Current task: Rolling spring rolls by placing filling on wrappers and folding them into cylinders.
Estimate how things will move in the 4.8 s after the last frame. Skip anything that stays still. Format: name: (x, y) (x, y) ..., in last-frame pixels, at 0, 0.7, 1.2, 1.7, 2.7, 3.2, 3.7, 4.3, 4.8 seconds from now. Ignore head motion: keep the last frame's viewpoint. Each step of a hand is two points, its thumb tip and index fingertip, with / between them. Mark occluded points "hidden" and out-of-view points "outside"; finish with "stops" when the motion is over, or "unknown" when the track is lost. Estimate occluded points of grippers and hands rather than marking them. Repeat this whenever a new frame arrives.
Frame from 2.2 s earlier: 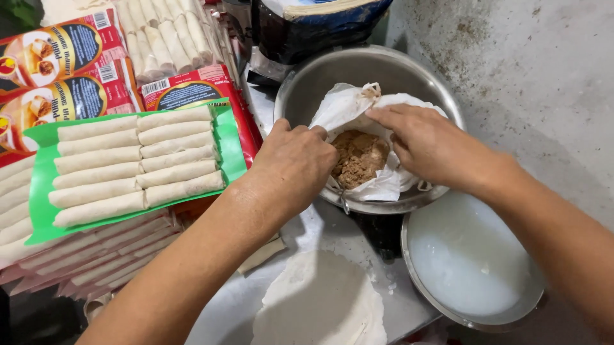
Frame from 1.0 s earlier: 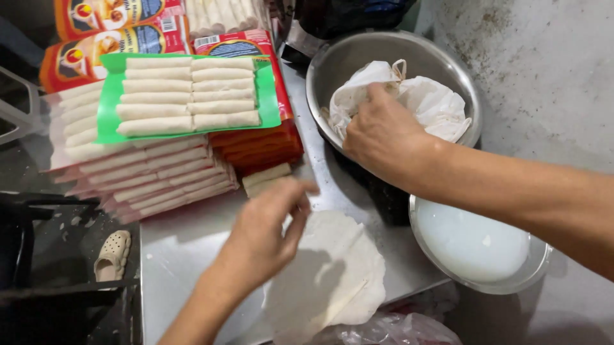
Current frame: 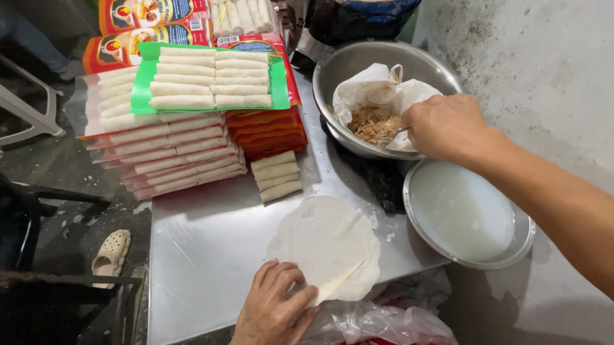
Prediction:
metal fork: (396, 131) (417, 123) (358, 270) (342, 265) (346, 252) (407, 109) (410, 122) (415, 139) (415, 139)
spring roll wrapper: (324, 249) (325, 247) (329, 241) (329, 244) (332, 243) (331, 245) (334, 225) (332, 228) (329, 223)
portion of brown filling: hidden (378, 107) (317, 267) (316, 270) (321, 269) (323, 269) hidden hidden hidden
left hand: (316, 303)/(312, 296) (305, 305)/(309, 302) (310, 276)/(309, 277) (312, 298)/(308, 297) (315, 300)/(309, 296) (310, 303)/(309, 298) (301, 229)/(302, 206) (320, 271)/(321, 262) (325, 254)/(326, 249)
right hand: (423, 126)/(406, 134) (437, 131)/(422, 124) (391, 280)/(357, 269) (373, 270)/(347, 263) (380, 256)/(352, 249) (443, 127)/(417, 111) (386, 146)/(377, 138) (333, 272)/(332, 266) (329, 245)/(330, 248)

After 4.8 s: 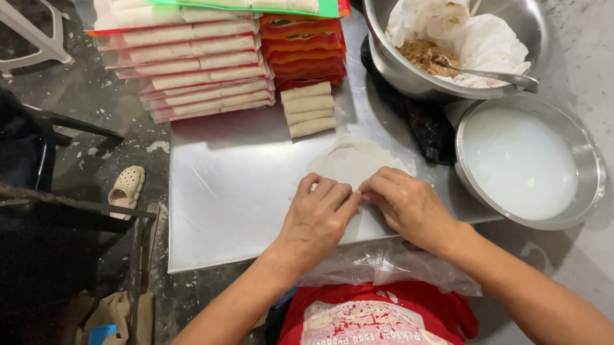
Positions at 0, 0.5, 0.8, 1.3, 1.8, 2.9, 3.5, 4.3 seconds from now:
spring roll wrapper: (355, 174) (359, 177) (348, 173) (339, 176) (347, 175) (352, 167) (349, 170) (347, 150)
left hand: (358, 201)/(358, 197) (350, 197)/(377, 189) (345, 197)/(356, 200) (307, 198)/(318, 196) (339, 201)/(341, 197) (342, 177)/(342, 180) (338, 170)/(333, 164) (326, 159)/(331, 152)
right hand: (362, 193)/(363, 197) (404, 203)/(402, 193) (365, 187)/(366, 175) (353, 199)/(328, 193) (357, 204)/(356, 196) (352, 180)/(351, 179) (352, 164)/(352, 168) (363, 148)/(356, 149)

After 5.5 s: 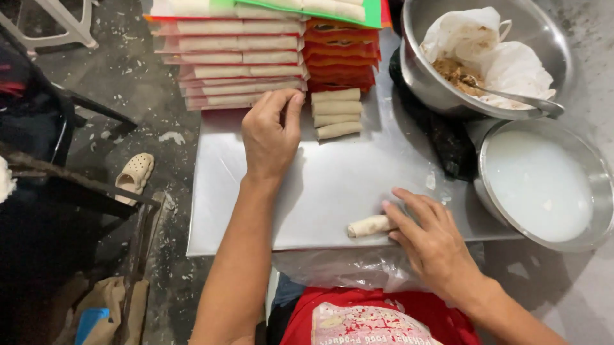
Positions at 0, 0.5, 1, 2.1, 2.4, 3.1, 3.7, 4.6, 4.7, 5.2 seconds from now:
spring roll wrapper: (372, 226) (340, 179) (347, 168) (340, 129) stops
clear plastic bag: (360, 270) (360, 270) (360, 270) (360, 270) (397, 277) (368, 284) (348, 287) (349, 284) (346, 289) (333, 307)
stack of round wrappers: hidden hidden hidden hidden hidden hidden (327, 259) (361, 265) (351, 274) (367, 278)
left hand: (296, 96)/(300, 99) (292, 89)/(297, 96) (287, 86)/(292, 92) (389, 205)/(396, 196) (390, 302)/(402, 275) (347, 261)/(342, 256) (324, 258)/(324, 254) (306, 257)/(305, 249) (304, 257)/(303, 249) (254, 266)/(257, 254)
right hand: (394, 232)/(388, 206) (322, 190)/(322, 152) (360, 170)/(352, 161) (416, 177)/(407, 153) (451, 285)/(422, 279) (401, 278)/(391, 276) (337, 261)/(350, 247) (385, 263)/(373, 252) (387, 279)/(366, 274) (425, 286)/(406, 298)

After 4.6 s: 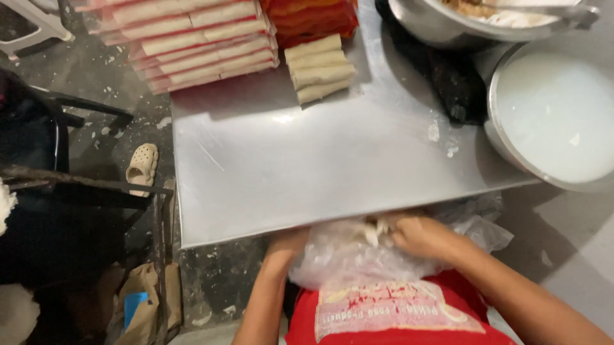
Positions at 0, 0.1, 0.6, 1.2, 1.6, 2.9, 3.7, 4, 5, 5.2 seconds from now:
clear plastic bag: (355, 254) (351, 262) (339, 280) (366, 269) (369, 281) (347, 288) stops
stack of round wrappers: (369, 230) (358, 242) (371, 249) (526, 189) (270, 162) (247, 148) (226, 168) (232, 181) (261, 173) (233, 160)
spring roll wrapper: hidden hidden hidden hidden (261, 231) (256, 208) (283, 271) (344, 300) (389, 140) (376, 149)
left hand: (306, 233)/(306, 225) (304, 234)/(303, 225) (256, 249)/(259, 236) (364, 280)/(368, 269) (390, 261)/(402, 234) (247, 241)/(251, 267) (274, 309)/(263, 321) outside/(317, 337) (242, 154)/(229, 144) (215, 144)/(204, 133)
right hand: (392, 227)/(379, 217) (393, 247)/(370, 245) (428, 258)/(411, 270) (391, 163)/(373, 124) (419, 299)/(398, 281) (285, 128)/(315, 142) (249, 205)/(236, 198) (356, 313)/(323, 258) (375, 201)/(353, 192) (371, 205)/(354, 202)

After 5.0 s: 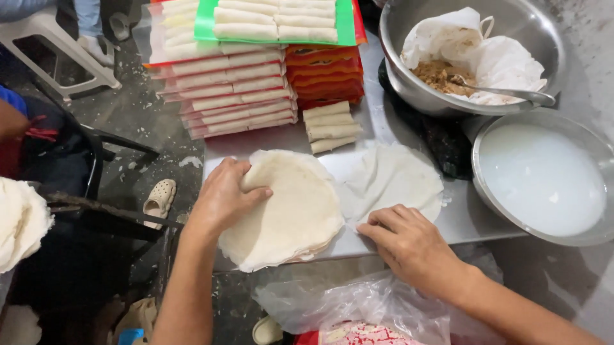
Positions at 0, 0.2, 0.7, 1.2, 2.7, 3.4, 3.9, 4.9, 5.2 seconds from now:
metal fork: (504, 91) (504, 91) (504, 91) (504, 91) (504, 91) (497, 96) (502, 50) (493, 67) (510, 61)
stack of round wrappers: (283, 208) (261, 195) (246, 189) stops
spring roll wrapper: (393, 187) (383, 193) (385, 201) (380, 214) (364, 217) (375, 225) stops
left hand: (268, 191)/(257, 182) (246, 181)/(238, 172) (358, 272)/(362, 236) (367, 251)/(385, 241) (364, 254)/(368, 258) (360, 257)/(369, 264) (356, 262)/(368, 264) (356, 263)/(368, 264) (360, 259)/(366, 266)
right hand: (381, 240)/(362, 230) (377, 243)/(362, 238) (388, 261)/(379, 254) (430, 269)/(435, 223) (358, 217)/(380, 164) (499, 99)/(491, 96) (560, 47)/(517, 50) (513, 71)/(498, 75) (544, 49)/(518, 63)

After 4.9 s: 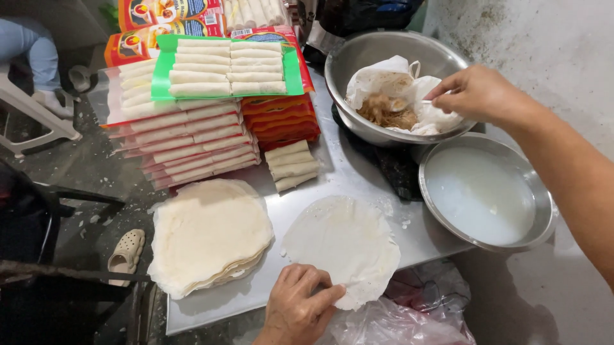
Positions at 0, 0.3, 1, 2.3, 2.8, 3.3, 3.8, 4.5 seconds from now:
metal fork: (422, 100) (435, 94) (418, 139) (352, 254) (364, 244) (423, 99) (426, 123) (426, 123)
spring roll wrapper: (341, 249) (341, 252) (339, 248) (338, 245) (339, 245) (340, 243) (336, 224) (338, 223)
portion of brown filling: hidden (406, 102) (381, 139) (336, 261) (340, 260) (339, 261) hidden hidden
left hand: (329, 292)/(339, 292) (332, 288)/(338, 293) (324, 281)/(334, 286) (325, 278)/(330, 284) (326, 278)/(329, 285) (334, 280)/(330, 280) (326, 224)/(326, 208) (340, 247)/(338, 244)
right hand: (440, 102)/(430, 106) (460, 83)/(443, 94) (455, 152)/(433, 144) (390, 253)/(366, 251) (404, 252)/(379, 241) (460, 111)/(435, 103) (351, 232)/(343, 226) (349, 244)/(350, 247)

